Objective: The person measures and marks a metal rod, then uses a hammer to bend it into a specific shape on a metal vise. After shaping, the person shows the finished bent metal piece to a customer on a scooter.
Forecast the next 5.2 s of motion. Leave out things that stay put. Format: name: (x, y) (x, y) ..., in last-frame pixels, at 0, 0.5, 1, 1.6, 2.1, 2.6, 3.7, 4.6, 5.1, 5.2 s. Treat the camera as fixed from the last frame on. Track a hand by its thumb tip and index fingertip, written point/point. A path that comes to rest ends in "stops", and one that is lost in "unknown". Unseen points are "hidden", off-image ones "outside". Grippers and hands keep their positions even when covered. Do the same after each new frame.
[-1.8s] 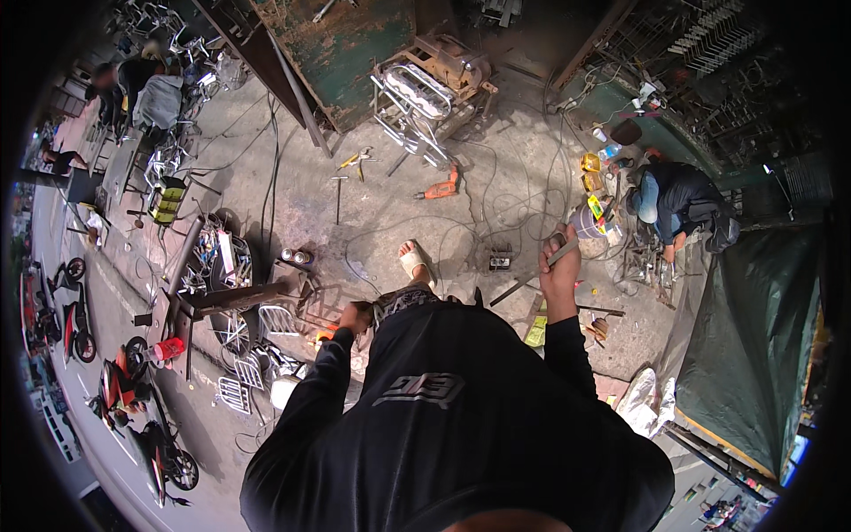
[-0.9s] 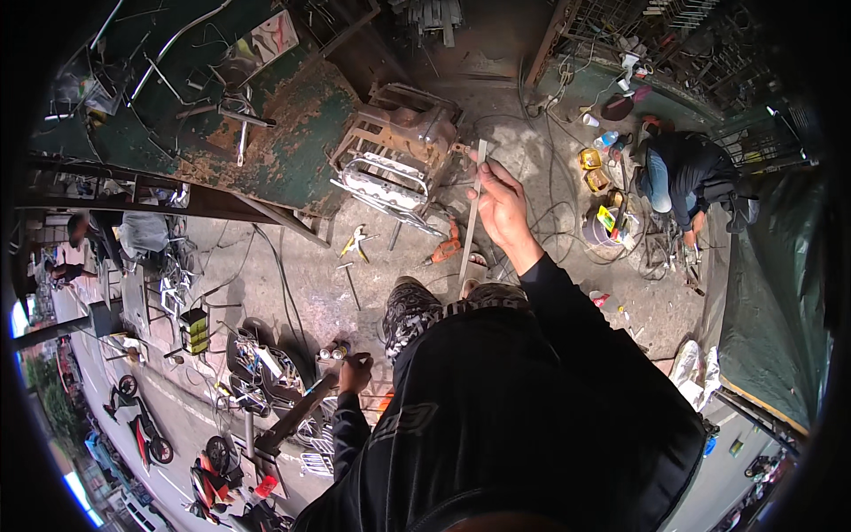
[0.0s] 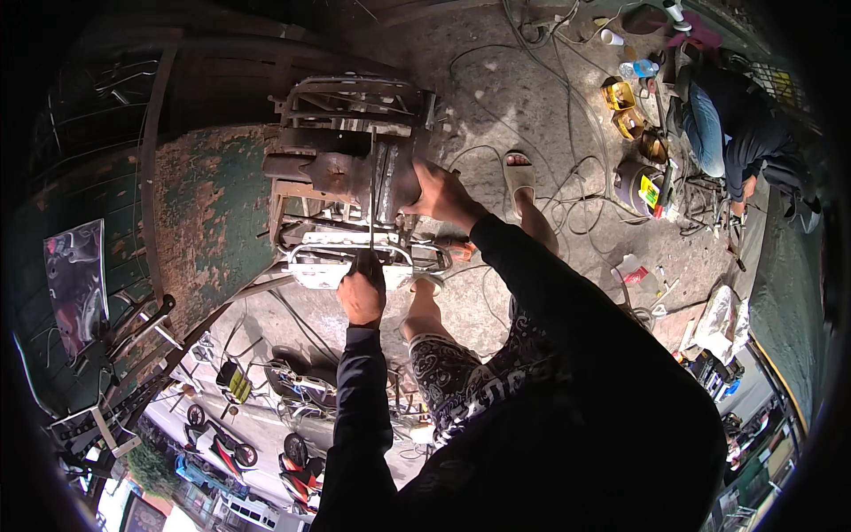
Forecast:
steel vise handle: hidden (458, 178) (454, 214) (461, 211) (464, 147) (478, 148) (464, 149) (459, 139) stops
right hand: (405, 214)/(414, 158) (404, 218)/(409, 172) (450, 213)/(442, 210) (463, 254)/(451, 207) (461, 110)/(471, 112) (482, 121)/(489, 117) (462, 117)/(475, 106) (406, 214)/(403, 146) (402, 214)/(406, 146) (393, 201)/(403, 148)

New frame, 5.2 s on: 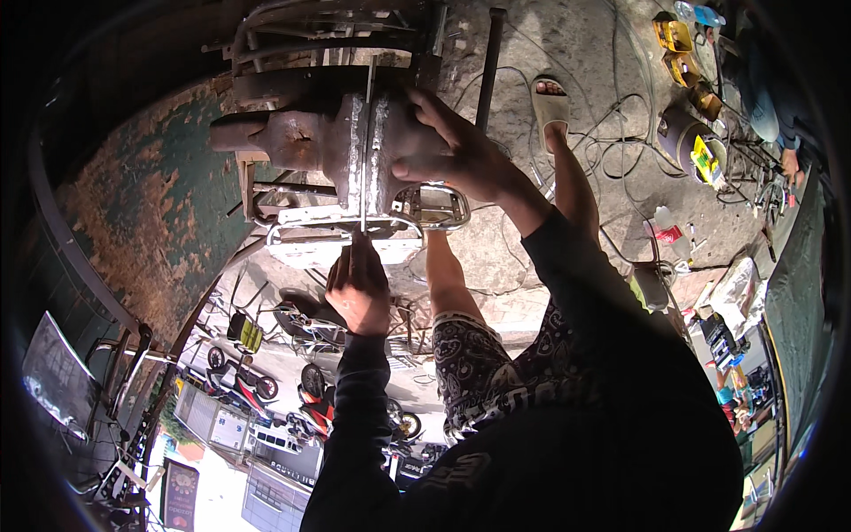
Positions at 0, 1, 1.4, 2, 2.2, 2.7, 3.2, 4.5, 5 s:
flat metal bar: (364, 173) (365, 172) (366, 179) (367, 179) (368, 179) (368, 179) (364, 174) (371, 246) (371, 246)
steel vise handle: (489, 78) (489, 78) (489, 78) (489, 78) (485, 83) (470, 137) (470, 134) (468, 126) (467, 116)
left hand: (366, 248)/(357, 227) (365, 241)/(358, 225) (364, 251)/(358, 234) (365, 248)/(359, 229) (364, 249)/(358, 230) (366, 249)/(361, 233) (358, 217)/(369, 227) (448, 98)/(461, 84) (429, 111)/(446, 93)
right hand: (386, 175)/(398, 89) (366, 113)/(373, 88) (365, 108)/(373, 102) (373, 111)/(381, 94) (468, 57)/(467, 47) (454, 125)/(451, 119) (454, 114)/(455, 109) (470, 102)/(454, 103) (468, 98)/(452, 95)

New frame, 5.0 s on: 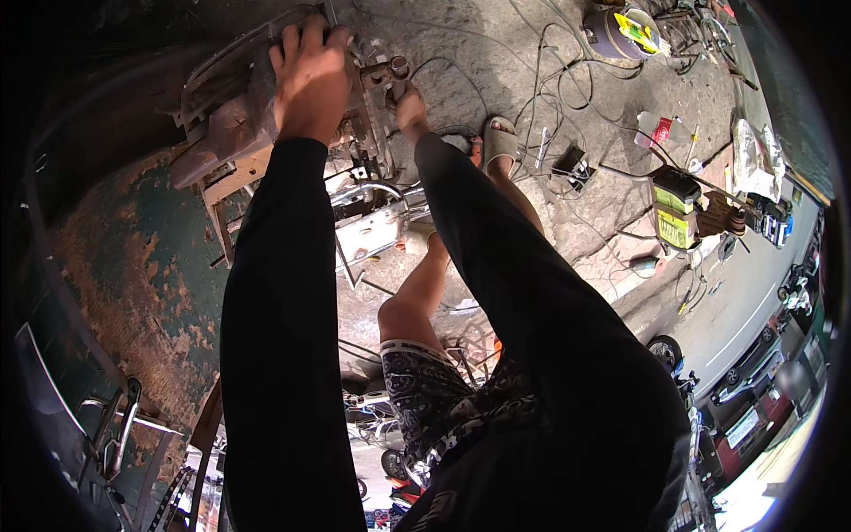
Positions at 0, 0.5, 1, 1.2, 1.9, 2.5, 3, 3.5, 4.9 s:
steel vise handle: (400, 86) (392, 85) (414, 87) hidden hidden hidden (425, 62) (428, 112) (426, 143)
steel hammer: hidden hidden hidden hidden (384, 191) (401, 268) (457, 311) (520, 38) (458, 65)
left hand: (337, 54)/(344, 34) (329, 43)/(331, 27) (350, 43)/(347, 26) (363, 61)/(352, 38) (397, 201)/(380, 206) (414, 295)/(408, 296) (511, 352)/(505, 357) (417, 106)/(417, 100) (434, 163)/(422, 159)
right hand: (399, 82)/(385, 88) (381, 94)/(380, 92) (417, 86)/(403, 94) (448, 93)/(435, 91) (490, 228)/(489, 217) (476, 259)/(478, 256) (447, 317)/(456, 315) (518, 52)/(526, 53) (472, 75)/(480, 73)

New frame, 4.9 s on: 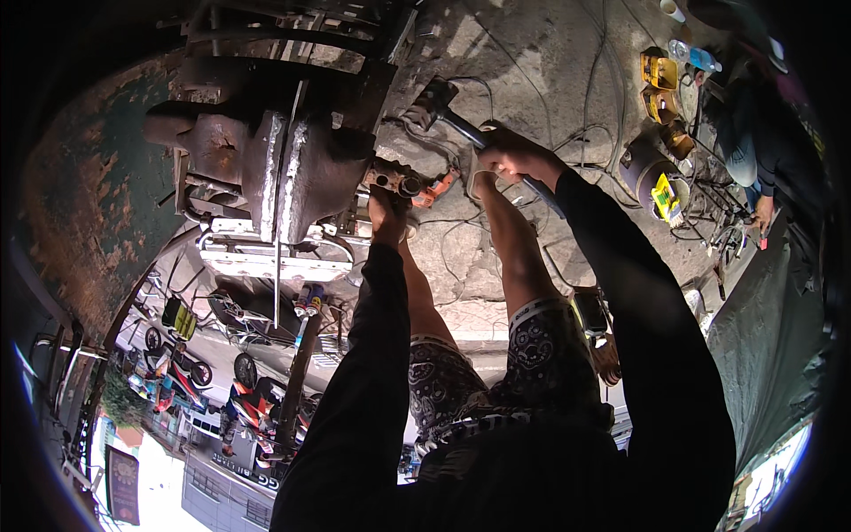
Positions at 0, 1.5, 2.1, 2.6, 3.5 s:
steel vise handle: (402, 190) (412, 178) (423, 146) (383, 185) (383, 185)
steel hammer: (483, 141) (515, 221) (482, 284) (485, 232) (532, 269)
left hand: (402, 188)/(394, 176) (393, 155)/(435, 151) (388, 164)/(429, 165) (328, 289)/(338, 277) (335, 389)/(340, 376)
right hand: (486, 161)/(494, 163) (489, 264)/(524, 240) (474, 297)/(502, 272) (483, 250)/(516, 236) (517, 269)/(528, 284)

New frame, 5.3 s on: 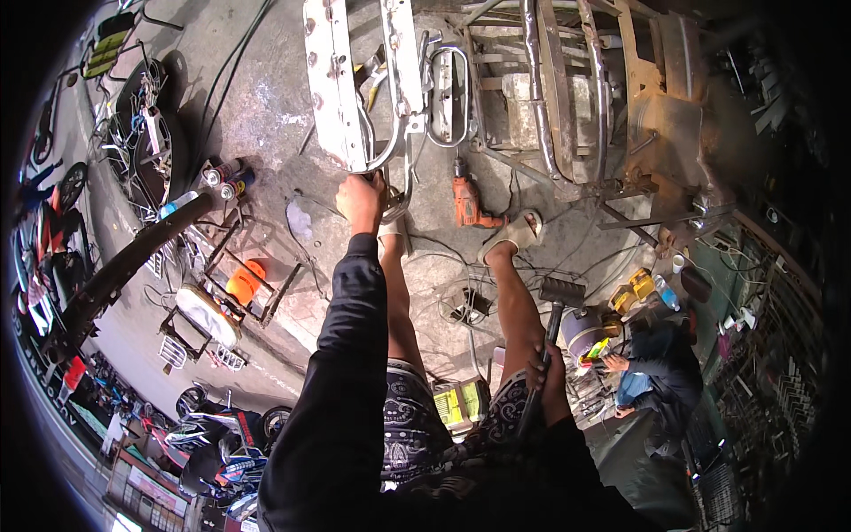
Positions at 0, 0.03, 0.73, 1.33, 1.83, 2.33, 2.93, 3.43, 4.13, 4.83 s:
steel hammer: (549, 343) (548, 341) (518, 328) (490, 315) (493, 321) (588, 346) (691, 287) (697, 274) (704, 316) (711, 272)
chrome motorcycle rack: (383, 96) (384, 95) (342, 128) (357, 128) (347, 114) stops
left hand: (377, 175)/(357, 184) (372, 175)/(353, 182) (316, 163)/(305, 171) (335, 162)/(332, 171) (341, 217)/(349, 230) (555, 136)/(535, 134) (637, 110)/(606, 72) (604, 126)/(588, 78) (625, 120)/(599, 81) (628, 133)/(600, 82)
right hand: (549, 343)/(542, 351) (548, 342)/(540, 350) (515, 332)/(510, 340) (480, 324)/(479, 327) (502, 299)/(496, 327) (591, 342)/(576, 348) (698, 279)/(689, 283) (703, 270)/(691, 272) (709, 306)/(700, 309) (713, 270)/(702, 289)

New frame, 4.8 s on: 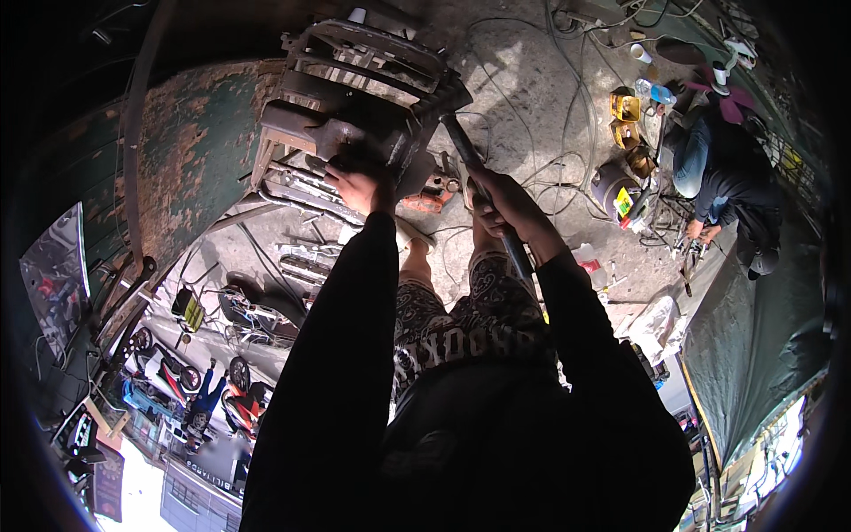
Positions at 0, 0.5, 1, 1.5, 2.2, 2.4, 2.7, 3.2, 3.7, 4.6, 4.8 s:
steel vise handle: (449, 185) (449, 185) (449, 185) (449, 185) (449, 185) (449, 185) (449, 185) (449, 185) (438, 194) (452, 214) (447, 218)
steel hammer: (476, 168) (492, 157) (498, 132) (502, 137) (563, 73) (480, 147) (546, 73) (536, 150) (481, 164) (572, 187) (606, 171)
left hand: (361, 159)/(324, 165) (367, 159)/(329, 159) (371, 160)/(332, 160) (370, 165)/(337, 161) (376, 165)/(346, 163) (376, 159)/(341, 163) (368, 166)/(342, 157) (359, 151)/(334, 150) (466, 206)/(442, 199) (461, 233)/(450, 230) (452, 236)/(431, 229)
right hand: (473, 168)/(478, 192) (484, 158)/(495, 180) (493, 133)/(513, 156) (501, 138)/(522, 158) (542, 68)/(553, 89) (480, 138)/(504, 152) (524, 72)/(539, 91) (522, 159)/(538, 171) (494, 183)/(496, 179) (562, 202)/(566, 208) (586, 186)/(587, 197)

